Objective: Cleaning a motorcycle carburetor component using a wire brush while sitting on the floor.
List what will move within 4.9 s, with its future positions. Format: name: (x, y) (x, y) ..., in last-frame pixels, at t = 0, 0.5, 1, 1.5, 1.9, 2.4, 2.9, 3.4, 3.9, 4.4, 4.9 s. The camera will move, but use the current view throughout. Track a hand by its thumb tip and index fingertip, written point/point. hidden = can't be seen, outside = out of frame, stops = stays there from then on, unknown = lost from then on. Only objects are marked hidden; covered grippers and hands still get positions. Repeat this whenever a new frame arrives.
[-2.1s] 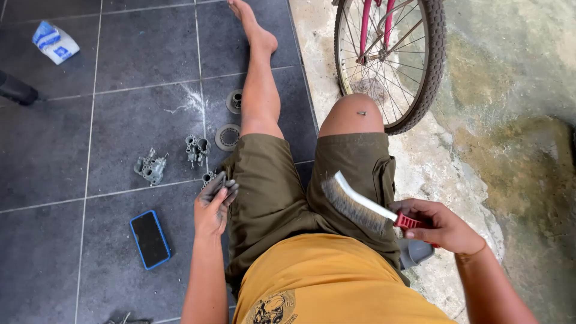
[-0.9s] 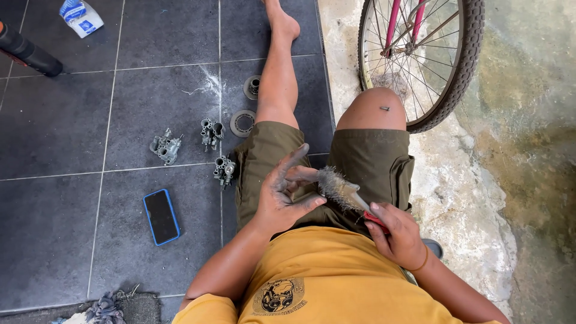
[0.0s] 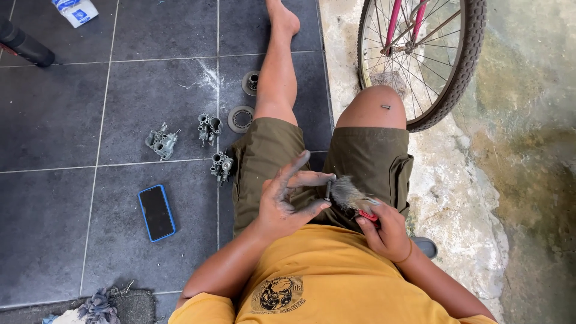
wire brush with red handle: (353, 198) (388, 182) (345, 171) (353, 184) (363, 185) (349, 188) (360, 196) (343, 185) (340, 182) (360, 185) (366, 194)
long thin metal bolt: (328, 191) (326, 175) (310, 168) (323, 175) (327, 178) (324, 183) (326, 186) (322, 182) (317, 179) (323, 182) (327, 186)
left hand: (328, 202)/(305, 150) (331, 190)/(317, 142) (313, 185)/(282, 134) (314, 186)/(314, 138) (329, 194)/(307, 134) (328, 194)/(307, 149) (332, 196)/(310, 155) (326, 191)/(304, 149) (320, 190)/(297, 149) (328, 191)/(303, 150) (328, 195)/(306, 153)
right hand: (357, 218)/(364, 210) (374, 204)/(369, 202) (332, 186)/(334, 190) (332, 189)/(329, 185) (342, 192)/(342, 176) (338, 188)/(336, 195) (341, 196)/(341, 199) (333, 187)/(334, 195) (330, 190)/(333, 190) (346, 198)/(356, 212) (354, 202)/(355, 212)

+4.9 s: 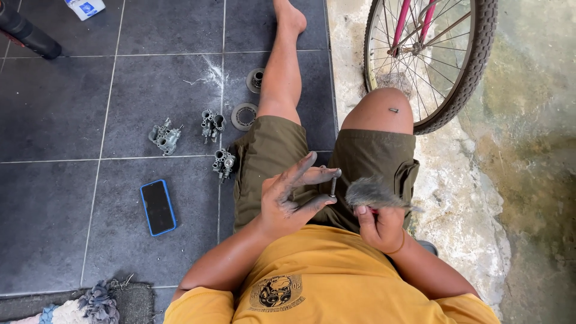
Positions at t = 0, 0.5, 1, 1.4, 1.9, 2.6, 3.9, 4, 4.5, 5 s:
wire brush with red handle: (371, 196) (349, 192) (360, 190) (361, 192) (367, 194) (346, 194) (347, 202) (346, 199) (345, 199) (350, 198)
long thin metal bolt: (333, 187) (327, 189) (334, 193) (329, 193) (332, 191) (325, 191) (325, 194) (321, 193) (321, 190) (315, 190)
left hand: (333, 196)/(313, 153) (329, 200)/(306, 153) (336, 205)/(317, 161) (333, 206)/(320, 166) (336, 204)/(319, 166) (330, 203)/(309, 163) (329, 205)/(312, 162) (325, 206)/(305, 160) (325, 203)/(306, 158) (317, 202)/(298, 157)
right hand: (358, 204)/(358, 214) (353, 205)/(353, 216) (359, 205)/(366, 219) (357, 206)/(358, 218) (358, 205)/(367, 222) (347, 207)/(354, 221) (363, 214)/(367, 214) stops

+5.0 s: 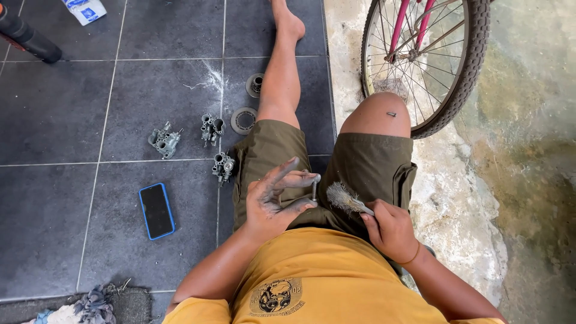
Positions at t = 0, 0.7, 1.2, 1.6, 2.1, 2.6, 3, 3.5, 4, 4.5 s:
wire brush with red handle: (347, 200) (340, 202) (342, 197) (346, 195) (339, 199) (344, 200) (344, 201) (341, 204) (357, 206) (366, 208)
left hand: (316, 203)/(297, 159) (318, 203)/(302, 158) (317, 203)/(302, 160) (315, 204)/(299, 159) (319, 203)/(299, 159) (328, 202)/(302, 166) (327, 208)/(299, 165) (319, 207)/(299, 161) (320, 207)/(300, 162) (325, 208)/(310, 164)
right hand: (365, 212)/(366, 214) (363, 216)/(365, 218) (364, 211)/(365, 211) (364, 212)/(364, 213) (362, 215)/(364, 217) (362, 214)/(363, 214) (362, 213)/(362, 213) (360, 219)/(364, 220) (366, 220)/(373, 226) (374, 219)/(376, 224)

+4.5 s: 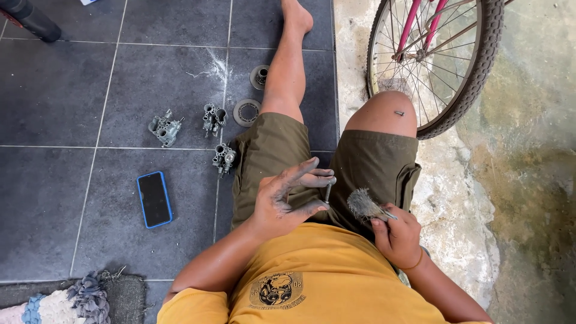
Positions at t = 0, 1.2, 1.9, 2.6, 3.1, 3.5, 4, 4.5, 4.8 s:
wire brush with red handle: (367, 206) (348, 203) (359, 200) (351, 197) (349, 197) (403, 170) (379, 158) (379, 161) (377, 163)
long thin metal bolt: (328, 193) (329, 192) (326, 191) (331, 193) (327, 188) (345, 197) (347, 199) (348, 201) (345, 204)
left hand: (330, 205)/(317, 160) (327, 206)/(317, 160) (331, 201)/(318, 157) (334, 205)/(322, 160) (332, 201)/(317, 154) (349, 206)/(344, 176) (341, 210)/(362, 198) (344, 206)/(354, 192) (351, 212)/(349, 188)
right hand: (375, 217)/(376, 223) (372, 215)/(372, 217) (368, 216)/(375, 222) (359, 213)/(361, 214) (353, 211)/(355, 216) (364, 202)/(362, 195) (359, 194)/(354, 193) (354, 193)/(354, 195) (355, 199)/(351, 195)

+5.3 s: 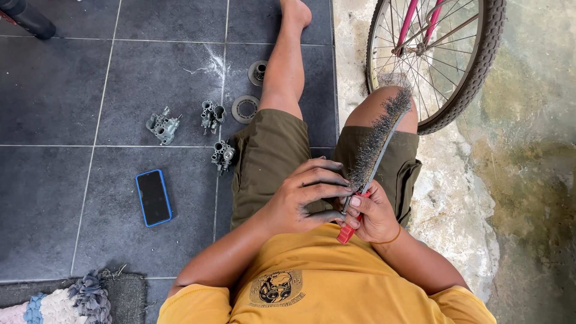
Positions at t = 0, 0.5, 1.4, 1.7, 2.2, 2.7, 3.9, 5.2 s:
wire brush with red handle: (372, 162) (381, 168) (340, 193) (348, 195) (356, 193) (363, 190) (338, 186) (380, 174)
long thin metal bolt: (346, 205) (325, 187) (320, 186) (328, 189) (332, 189) (331, 183) (318, 179) (333, 171)
left hand: (348, 214)/(351, 192) (329, 202)/(325, 178) (324, 201)/(321, 174) (330, 205)/(326, 178) (336, 205)/(329, 179) (332, 198)/(329, 173) (321, 196)/(319, 171) (335, 185)/(332, 162)
right hand: (356, 201)/(351, 198) (370, 195)/(357, 198) (352, 207)/(358, 213) (357, 208)/(357, 215) (362, 207)/(364, 214) (361, 202)/(361, 210) (345, 201)/(352, 210) (363, 188)/(355, 204)

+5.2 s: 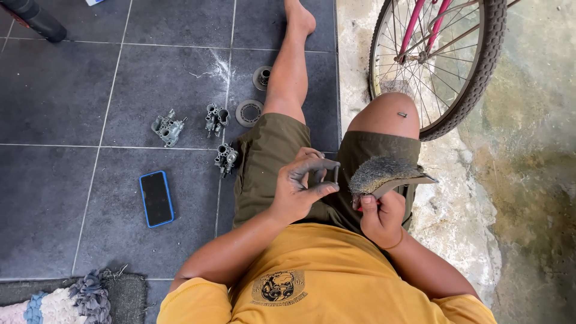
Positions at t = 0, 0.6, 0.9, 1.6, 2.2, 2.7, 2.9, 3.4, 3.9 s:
wire brush with red handle: (383, 178) (363, 181) (365, 177) (344, 176) (343, 176) (343, 177) (343, 178) (349, 181) (333, 182)
long thin metal bolt: (337, 175) (338, 181) (330, 174) (328, 168) (326, 170) (325, 171) (325, 171) (327, 179) (316, 168)
left hand: (338, 188)/(336, 165) (339, 193)/(339, 169) (331, 187)/(331, 165) (332, 181)/(329, 157) (331, 182)/(326, 157) (330, 183)/(325, 159) (330, 185)/(326, 162) (333, 194)/(330, 173) (320, 182)/(319, 160)
right hand: (366, 192)/(358, 208) (347, 197)/(357, 209) (354, 190)/(353, 206) (343, 195)/(341, 210) (342, 194)/(341, 209) (342, 195)/(340, 209) (343, 196)/(342, 210) (344, 196)/(343, 208) (336, 197)/(343, 208)

